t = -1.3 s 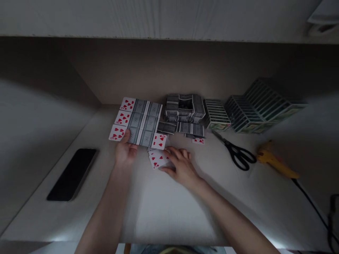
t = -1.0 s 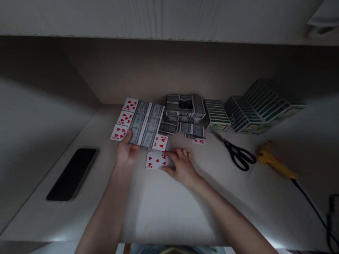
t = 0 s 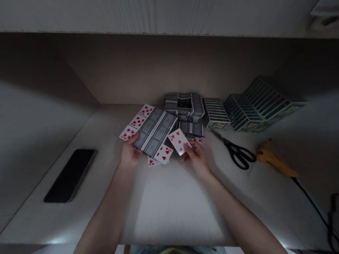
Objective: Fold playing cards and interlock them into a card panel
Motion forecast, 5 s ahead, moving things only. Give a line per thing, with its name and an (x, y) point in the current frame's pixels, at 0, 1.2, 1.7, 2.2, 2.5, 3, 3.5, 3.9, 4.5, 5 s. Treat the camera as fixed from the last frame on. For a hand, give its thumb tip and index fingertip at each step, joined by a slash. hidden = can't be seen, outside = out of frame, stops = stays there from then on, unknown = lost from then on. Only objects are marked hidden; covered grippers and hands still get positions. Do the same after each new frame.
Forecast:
interlocked playing card panel: (151, 131) (153, 132) (155, 132) (157, 132) (158, 132) (159, 132) (161, 135) stops
five of hearts card: (179, 141) (178, 146) (178, 146) (179, 147) (179, 147) (179, 148) (181, 148) (181, 149) (182, 149) (184, 146)
left hand: (140, 134)/(139, 132) (142, 134)/(143, 132) (142, 134)/(141, 130) (144, 134)/(145, 132) (145, 134)/(145, 131) (146, 135)/(145, 131) (148, 136)/(149, 134) stops

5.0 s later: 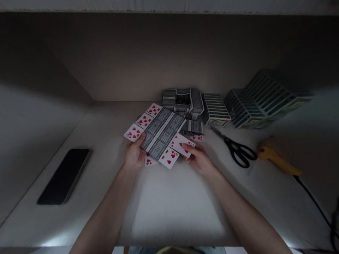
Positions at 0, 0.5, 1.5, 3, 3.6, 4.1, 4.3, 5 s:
left hand: (146, 134)/(145, 131) (145, 133)/(143, 130) (147, 134)/(145, 130) (157, 138)/(150, 130) (158, 139)/(153, 131) (159, 139)/(158, 135) (159, 139)/(156, 134) (158, 138)/(152, 130)
right hand: (184, 146)/(182, 144) (183, 146)/(180, 148) (183, 146)/(183, 151) (182, 146)/(180, 148) (182, 146)/(182, 150) (183, 145)/(183, 148) (182, 145)/(181, 148) (180, 147)/(182, 152)

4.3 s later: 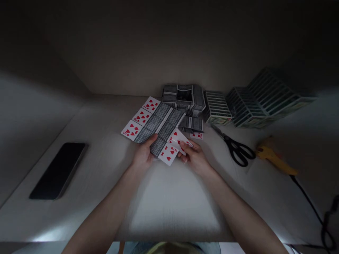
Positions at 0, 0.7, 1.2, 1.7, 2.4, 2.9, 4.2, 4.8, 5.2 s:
five of hearts card: (181, 141) (180, 144) (176, 147) (178, 143) (180, 144) (180, 145) (178, 144) stops
right hand: (182, 143)/(181, 146) (180, 144)/(181, 149) (178, 148)/(177, 152) (182, 143)/(183, 150) (181, 143)/(181, 148) (181, 143)/(179, 146) (178, 147)/(176, 147) stops

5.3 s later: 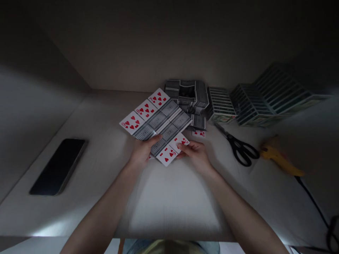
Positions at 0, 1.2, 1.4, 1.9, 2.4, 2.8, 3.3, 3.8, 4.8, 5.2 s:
interlocked playing card panel: (160, 126) (136, 117) (139, 118) (140, 118) (149, 124) (151, 126) (152, 128) (152, 128) (154, 127) (156, 129)
five of hearts card: (179, 143) (158, 125) (162, 129) (163, 132) (166, 141) (166, 143) (167, 143) (168, 144) (170, 147) (169, 148)
four of hearts card: hidden (151, 155) (154, 155) (171, 151) (186, 134) (182, 135) (183, 136) stops
left hand: (163, 135)/(155, 123) (140, 125)/(137, 118) (144, 127)/(141, 119) (144, 128)/(138, 119) (149, 132)/(145, 123) (152, 133)/(148, 124) (151, 134)/(149, 124) (153, 134)/(150, 124) (155, 136)/(151, 124) (155, 137)/(152, 125)
right hand: (179, 145)/(177, 147) (160, 166)/(156, 152) (160, 163)/(158, 150) (172, 150)/(172, 147) (192, 134)/(191, 136) (190, 135)/(185, 134) (190, 135)/(186, 133) stops

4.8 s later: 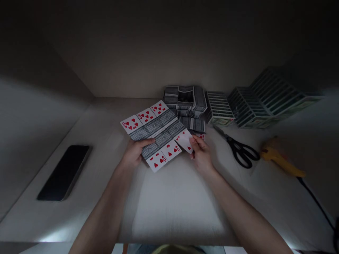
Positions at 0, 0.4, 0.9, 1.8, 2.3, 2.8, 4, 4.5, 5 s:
interlocked playing card panel: (155, 132) (157, 134) (155, 132) (157, 134) (157, 136) (162, 145) (164, 160) (160, 170) (167, 190)
five of hearts card: (171, 150) (170, 151) (172, 149) (175, 146) (165, 149) (172, 164) (188, 168) (186, 184) (190, 209)
four of hearts card: (185, 140) (185, 141) (185, 140) (189, 139) (199, 148) (192, 163) hidden (192, 148) hidden
left hand: (156, 140)/(152, 129) (156, 141)/(153, 130) (157, 140)/(151, 128) (154, 139)/(151, 128) (149, 139)/(152, 132) (154, 142)/(157, 135) (154, 151)/(156, 144) (153, 156)/(157, 150) (165, 164)/(169, 160)
right hand: (191, 139)/(189, 137) (192, 139)/(188, 138) (191, 139)/(188, 138) (194, 137)/(192, 136) (194, 139)/(195, 148) (183, 149)/(181, 146) unknown

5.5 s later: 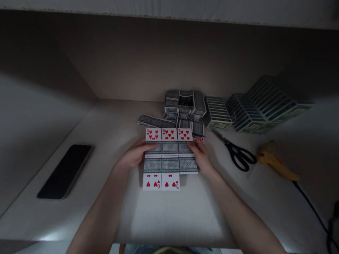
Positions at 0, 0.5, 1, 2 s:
five of hearts card: (171, 181) (170, 187) (172, 187) (173, 189)

